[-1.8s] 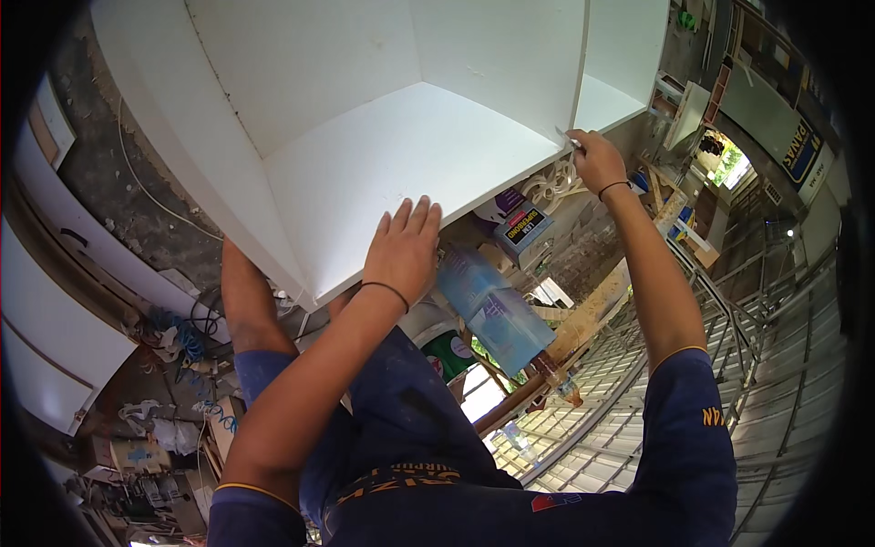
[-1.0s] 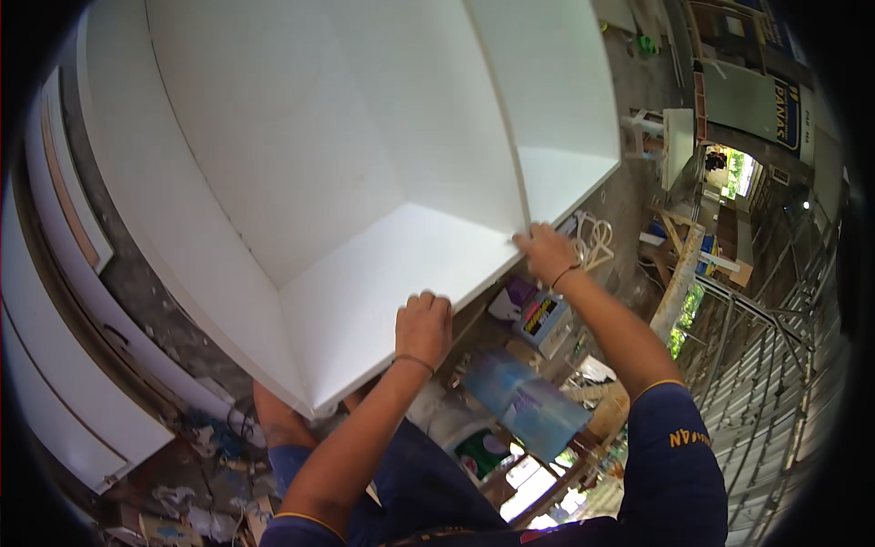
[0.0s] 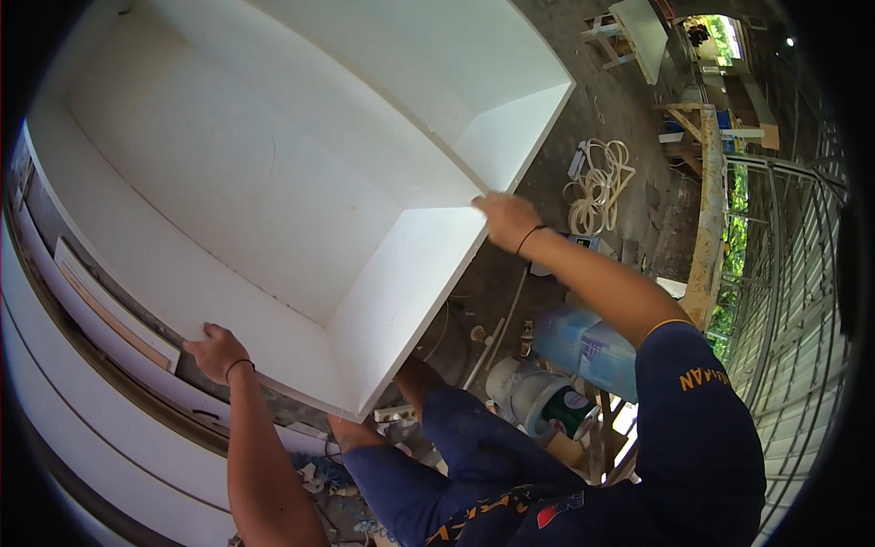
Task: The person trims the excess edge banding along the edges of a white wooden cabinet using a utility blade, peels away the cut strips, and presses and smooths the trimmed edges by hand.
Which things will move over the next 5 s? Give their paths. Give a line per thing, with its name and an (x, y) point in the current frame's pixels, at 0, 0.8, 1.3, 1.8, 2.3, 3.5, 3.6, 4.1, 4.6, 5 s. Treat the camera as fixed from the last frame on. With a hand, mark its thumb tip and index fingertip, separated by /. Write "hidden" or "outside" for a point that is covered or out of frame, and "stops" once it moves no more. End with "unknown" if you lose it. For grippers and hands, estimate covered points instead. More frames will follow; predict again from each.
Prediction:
metal utility blade: (474, 205) (491, 209) (493, 210) (497, 215) (493, 208) (492, 207) (492, 207) (366, 386) stops
left hand: (205, 324)/(198, 340) (207, 326)/(199, 345) (207, 325)/(198, 343) (207, 326)/(200, 344) (207, 327)/(199, 345) (205, 326)/(197, 346) (206, 324)/(198, 344) (210, 322)/(205, 338) (214, 313)/(204, 320) (217, 315)/(203, 319)
right hand: (490, 217)/(478, 207) (511, 210)/(501, 208) (513, 207)/(503, 208) (513, 213)/(500, 209) (510, 208)/(497, 205) (512, 208)/(499, 202) (509, 208)/(498, 202) (381, 398)/(373, 389) stops

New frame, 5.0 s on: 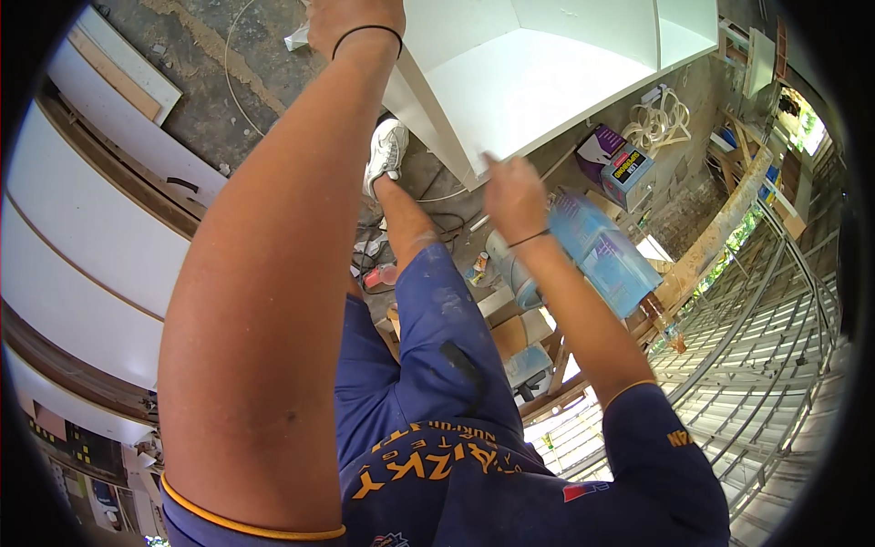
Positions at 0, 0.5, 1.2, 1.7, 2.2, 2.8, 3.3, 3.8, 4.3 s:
metal utility blade: (488, 159) (478, 163) (510, 168) (560, 188) (497, 186) (463, 169) outside (466, 189) (380, 75)
left hand: outside outside outside (453, 182)/(444, 179) (342, 34)/(350, 27) unknown
right hand: (491, 178)/(487, 159) (493, 173)/(488, 160) (502, 161)/(498, 145) (549, 199)/(552, 190) (494, 201)/(503, 189) (454, 187)/(462, 173) outside (462, 213)/(467, 192) (358, 87)/(372, 77)

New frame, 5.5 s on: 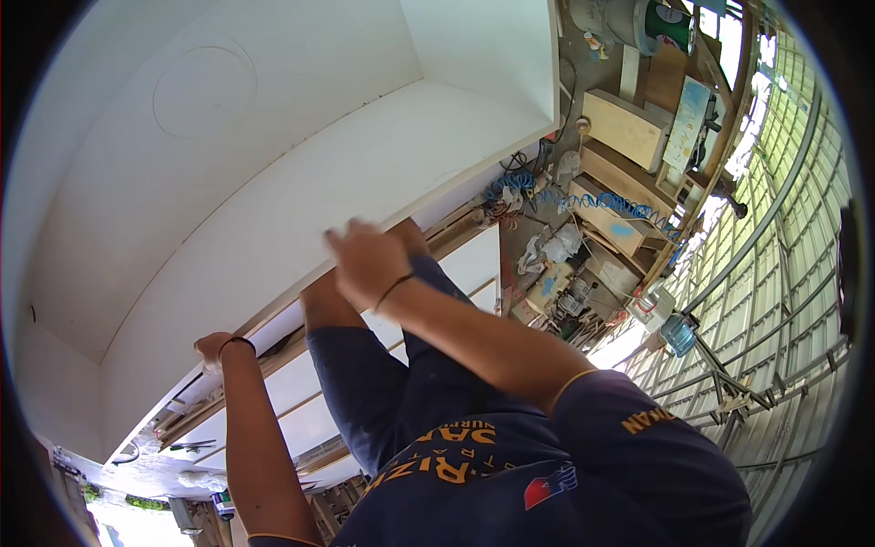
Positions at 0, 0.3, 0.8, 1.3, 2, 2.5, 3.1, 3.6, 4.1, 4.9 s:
metal utility blade: (330, 235) (514, 111) (449, 159) (543, 120) (529, 124) (485, 119) (515, 129) (502, 136) (546, 118) (445, 164)
right hand: (363, 247)/(349, 230) (526, 128)/(514, 110) (460, 182)/(449, 162) (550, 137)/(541, 118) (531, 138)/(519, 124) (488, 142)/(475, 123) (514, 146)/(502, 131) (502, 158)/(491, 145) (551, 136)/(539, 122) (479, 173)/(460, 161)

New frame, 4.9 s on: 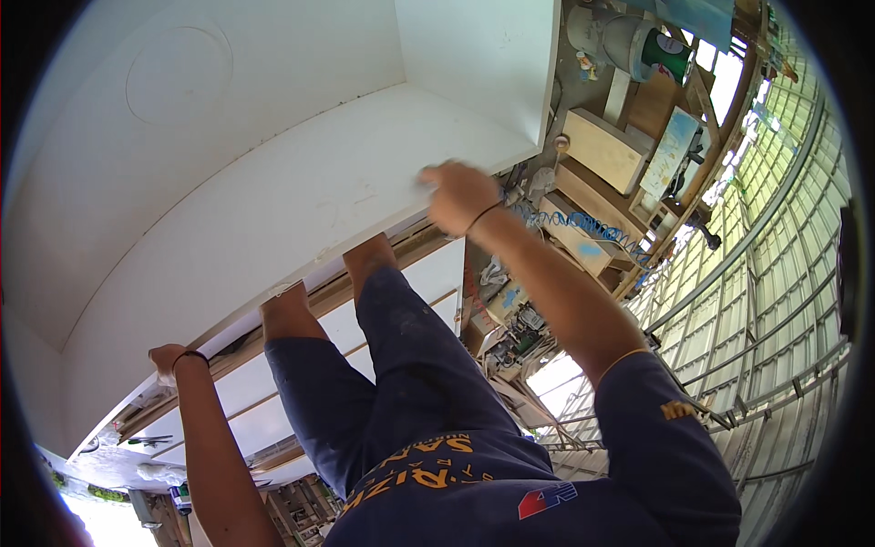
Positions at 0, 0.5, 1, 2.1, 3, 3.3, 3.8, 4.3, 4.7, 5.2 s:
metal utility blade: (422, 179) (326, 231) (547, 176) (530, 135) (535, 141) (499, 155) (533, 146) (494, 158) (539, 136) (543, 141)
left hand: (163, 350)/(168, 353) (161, 355)/(167, 357) (156, 350)/(163, 350) (148, 350)/(160, 360) (149, 353)/(164, 356) (150, 359)/(164, 357) (150, 354)/(164, 356) (147, 348)/(164, 360) stops
right hand: (456, 192)/(438, 177) (361, 246)/(345, 226) (544, 184)/(541, 173) (529, 148)/(536, 152) (534, 153)/(541, 154) (513, 159)/(523, 163) (526, 153)/(534, 157) (507, 162)/(519, 168) (543, 147)/(550, 149) (543, 151)/(549, 152)

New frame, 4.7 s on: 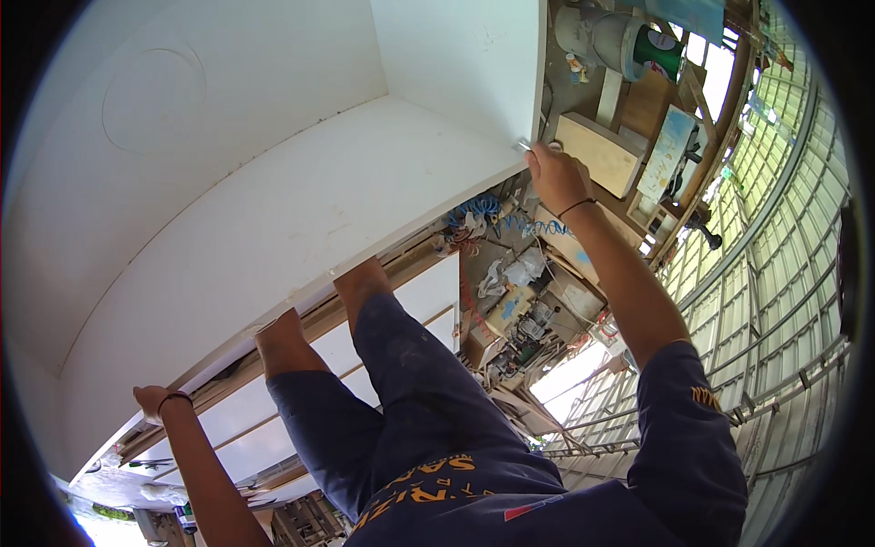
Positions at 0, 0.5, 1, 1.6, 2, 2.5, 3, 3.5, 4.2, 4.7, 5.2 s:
metal utility blade: (525, 145) (530, 151) (479, 173) (529, 142) (586, 179) (572, 235) (580, 196) (514, 150) (513, 146) (511, 151) (442, 178)
left hand: (136, 383)/(155, 394) (133, 384)/(152, 393) (135, 389)/(150, 393) (134, 380)/(148, 389) (363, 218)/(346, 210) (518, 161)/(511, 161) (509, 163)/(512, 159) (421, 214)/(422, 214) (283, 304)/(276, 305) (264, 316)/(258, 318) (262, 318)/(257, 319)
right hand: (529, 158)/(538, 159) (530, 161)/(537, 162) (495, 178)/(506, 182) (539, 156)/(544, 159) (589, 185)/(586, 177) (573, 235)/(570, 223) (572, 211)/(574, 203) (533, 164)/(523, 149) (534, 158)/(521, 146) (526, 164)/(513, 155) (478, 189)/(463, 177)

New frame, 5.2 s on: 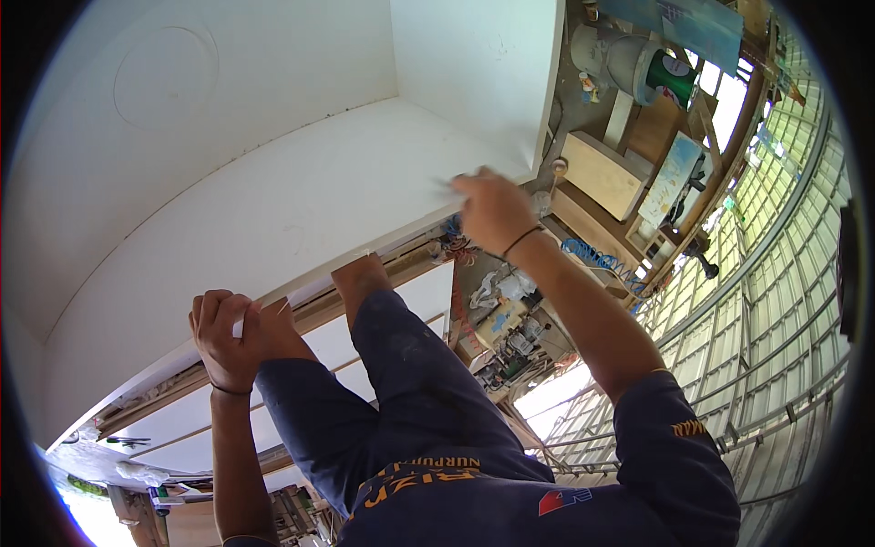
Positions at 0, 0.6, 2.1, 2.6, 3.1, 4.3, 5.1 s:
metal utility blade: (446, 183) (435, 187) (489, 173) (281, 199) (206, 299) (456, 189) (245, 282)
left hand: (251, 305)/(245, 306) (109, 379)/(104, 384) (113, 362)/(114, 368) (114, 365)/(115, 371) (112, 368)/(113, 378) (111, 370)/(117, 383) (109, 379)/(110, 392)
right hand: (481, 198)/(467, 185) (439, 212)/(436, 191) (490, 194)/(489, 173) (303, 232)/(290, 206) (223, 314)/(221, 291) (454, 203)/(448, 183) (275, 298)/(263, 273)

